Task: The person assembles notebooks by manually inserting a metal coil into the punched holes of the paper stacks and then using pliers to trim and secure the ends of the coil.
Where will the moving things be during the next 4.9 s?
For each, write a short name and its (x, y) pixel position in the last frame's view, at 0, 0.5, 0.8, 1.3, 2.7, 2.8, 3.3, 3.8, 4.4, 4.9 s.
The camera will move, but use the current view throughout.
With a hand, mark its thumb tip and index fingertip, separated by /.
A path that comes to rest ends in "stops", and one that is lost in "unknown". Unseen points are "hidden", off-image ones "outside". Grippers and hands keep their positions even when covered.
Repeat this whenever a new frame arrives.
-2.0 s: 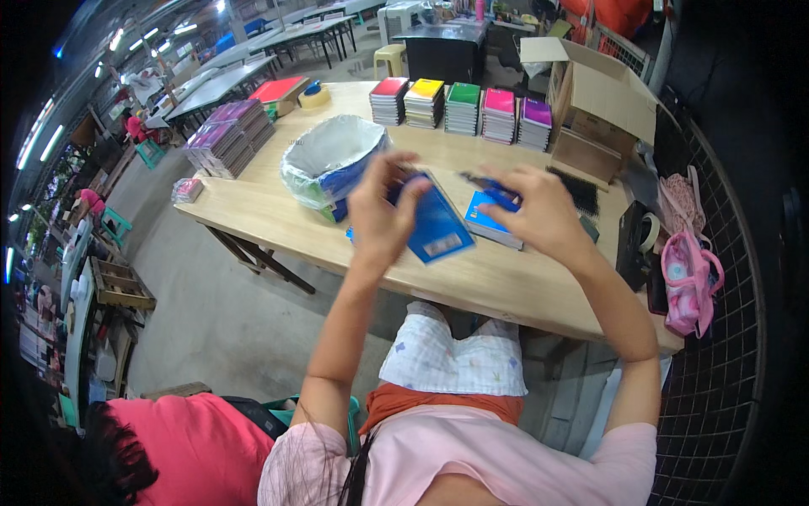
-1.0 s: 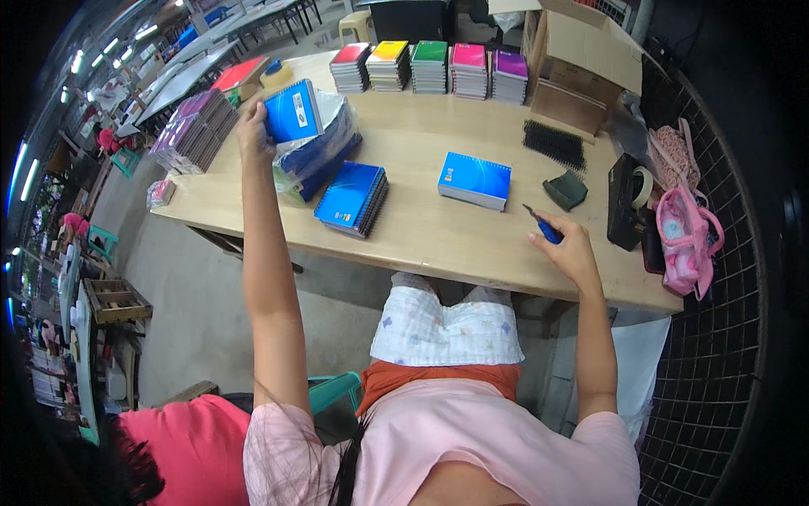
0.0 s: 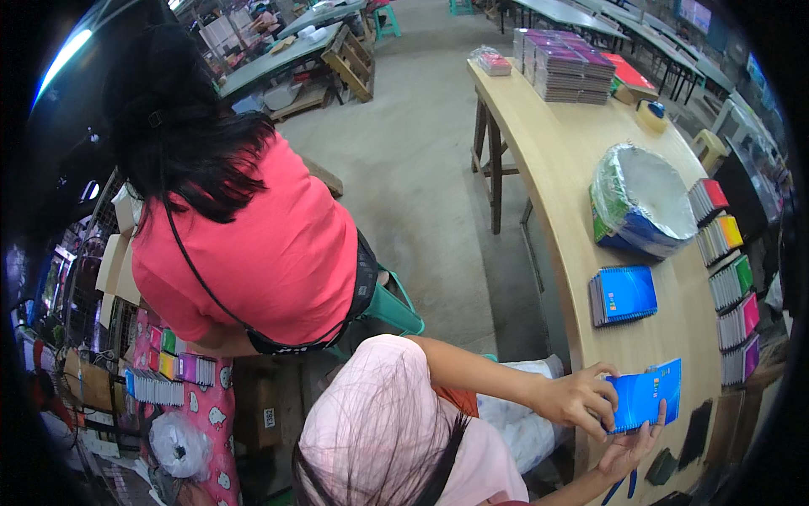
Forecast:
blue spiral notebook: (636, 401) (652, 334) (643, 293) (638, 295) (630, 289) (641, 302) stops
blue-handled pliers: (623, 482) (623, 482) (623, 482) (623, 482) (623, 482) (623, 482) (637, 488) outside stops
blue spiral notebook: (670, 387) (670, 387) (670, 387) (670, 387) (670, 387) (670, 387) (664, 385) (672, 408) (627, 422) (626, 423)
left hand: (594, 432)/(599, 437) (595, 280)/(590, 246) (612, 268)/(611, 249) (624, 279)/(622, 266) (604, 255)/(614, 258) (596, 259)/(599, 244) (672, 365)/(674, 348) (676, 374)/(693, 376) (627, 402)/(637, 398) (627, 407)/(632, 402)
right hand: (653, 424)/(662, 399) (677, 350)/(683, 337) (673, 304)/(680, 295) (673, 302)/(678, 297) (665, 289)/(658, 283) (674, 326)/(677, 315) (618, 483)/(628, 482) (688, 452)/(694, 449) (689, 443)/(694, 439) (684, 443)/(690, 440)

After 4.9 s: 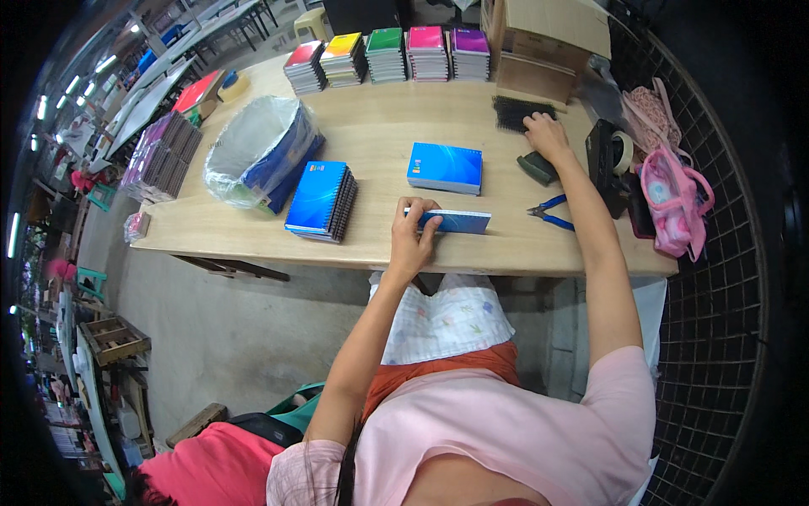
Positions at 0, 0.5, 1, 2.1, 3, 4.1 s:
black metal coil: hidden (516, 159) (497, 206) (490, 210) (497, 212) (492, 220)
dark green rubber pad: (537, 167) (537, 167) (537, 167) (537, 167) (537, 167) (474, 199)
right hand: (530, 132)/(529, 124) (520, 161)/(515, 149) (492, 206)/(484, 197) (481, 214)/(480, 203) (488, 191)/(491, 170) (472, 203)/(472, 195)

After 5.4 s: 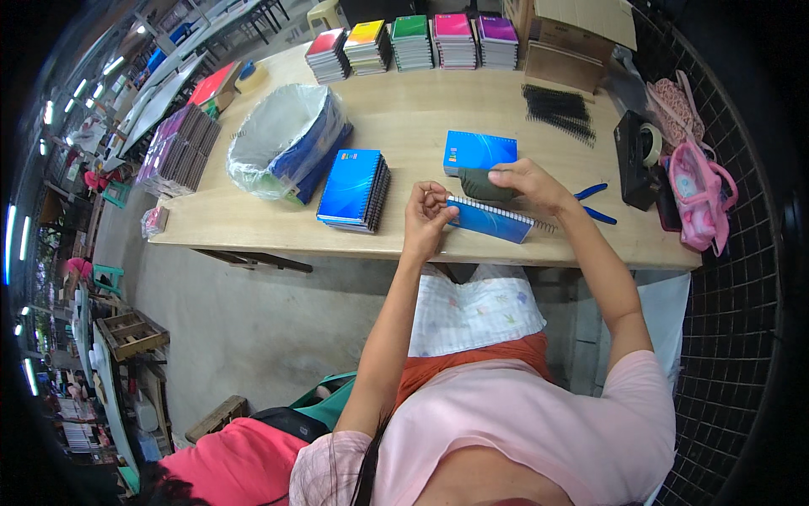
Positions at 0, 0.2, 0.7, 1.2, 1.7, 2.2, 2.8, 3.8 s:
blue-handled pliers: (589, 202) (589, 202) (586, 196) (558, 200) (479, 209) (492, 213) (550, 214) (521, 221)
blue spiral notebook: (489, 220) (485, 221) (474, 220) (475, 235) (477, 251) (483, 248) (497, 247) (480, 275)
black metal coil: (504, 214) (499, 214) (485, 197) (486, 214) (492, 231) (491, 225) hidden hidden
dark green rubber pad: (487, 185) (485, 185) (569, 160) stops
left hand: (457, 208)/(441, 187) (454, 209)/(437, 189) (443, 208)/(420, 180) (445, 215)/(417, 185) (449, 226)/(420, 189) (455, 224)/(417, 190) (527, 289)/(517, 260) (468, 238)/(463, 216)
right hand: (490, 175)/(480, 187) (488, 181)/(483, 178) (582, 201)/(599, 167) (555, 211)/(561, 184) (490, 210)/(476, 195) (496, 224)/(487, 205) (532, 221)/(548, 190) (509, 225)/(523, 193)

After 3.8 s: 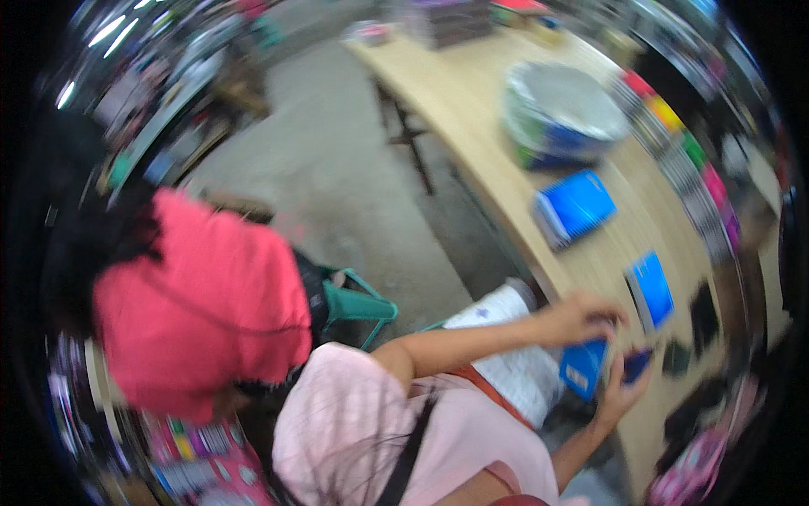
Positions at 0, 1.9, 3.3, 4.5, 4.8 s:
blue-handled pliers: (636, 363) (597, 354) (646, 365) (648, 378) (653, 377)
blue spiral notebook: (584, 364) (561, 354) (610, 334) (567, 201) (568, 202)
black metal coil: hidden (583, 325) (606, 314) (557, 184) (558, 185)
left hand: (606, 335)/(621, 320) (583, 332)/(596, 314) (620, 310)/(631, 292) (567, 174)/(571, 165) (568, 166)/(568, 156)
right hand: (623, 354)/(649, 346) (581, 375)/(590, 355) (629, 343)/(644, 343) (641, 377)/(658, 377) (647, 377)/(666, 376)

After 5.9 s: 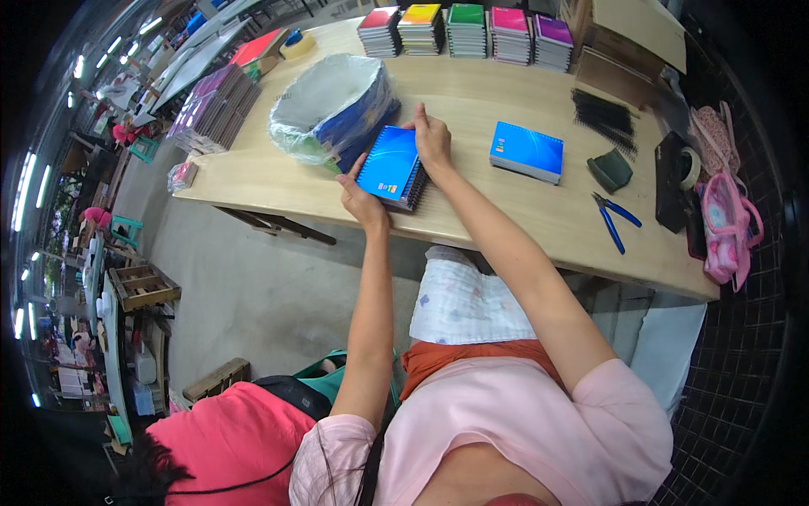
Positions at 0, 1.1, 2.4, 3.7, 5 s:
blue spiral notebook: (527, 148) (505, 145) (497, 175) (513, 205) (513, 208)
black metal coil: hidden hidden (576, 152) (567, 205) (565, 213)
left hand: (337, 175)/(356, 157) (489, 131)/(473, 132) (463, 173)/(458, 166) (507, 196)/(501, 191) (512, 203)/(502, 194)
right hand: (418, 103)/(406, 127) (609, 125)/(606, 123) (541, 167)/(553, 141) (566, 208)/(560, 194) (550, 215)/(554, 203)

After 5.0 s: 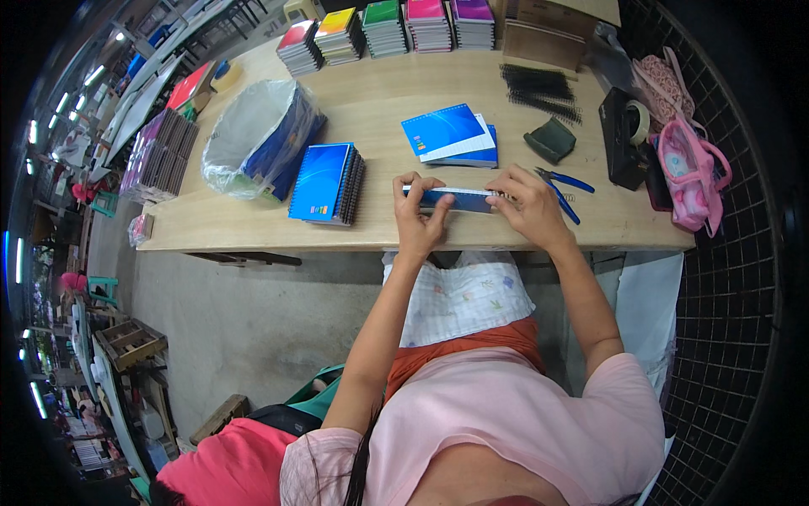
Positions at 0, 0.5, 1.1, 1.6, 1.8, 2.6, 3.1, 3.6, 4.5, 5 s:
dark green rubber pad: (551, 140) (551, 140) (551, 140) (495, 191) (496, 196) (500, 197) (495, 186) (490, 178) (462, 180) (551, 138)
blue spiral notebook: (454, 200) (451, 201) (451, 200) (458, 204) (460, 206) (474, 205) (474, 205) (471, 204) (475, 210) (457, 209)
black metal coil: (508, 196) (511, 199) (514, 202) (521, 215) (518, 220) (513, 211) (512, 215) (508, 208) (485, 206) (461, 186)
left hand: (451, 196)/(438, 188) (456, 198)/(436, 189) (455, 200)/(436, 188) (461, 203)/(437, 191) (463, 203)/(438, 189) (474, 202)/(449, 183) (476, 204)/(450, 185) (441, 192)/(434, 179) (444, 196)/(434, 181) (424, 198)/(402, 170)
right hand: (492, 201)/(495, 187) (487, 199)/(488, 184) (504, 175)/(510, 149) (499, 178)/(489, 178) (498, 183)/(491, 180) (504, 179)/(497, 181) (501, 167)/(491, 177) (492, 164)/(483, 176) (469, 170)/(469, 173) (550, 182)/(569, 156)

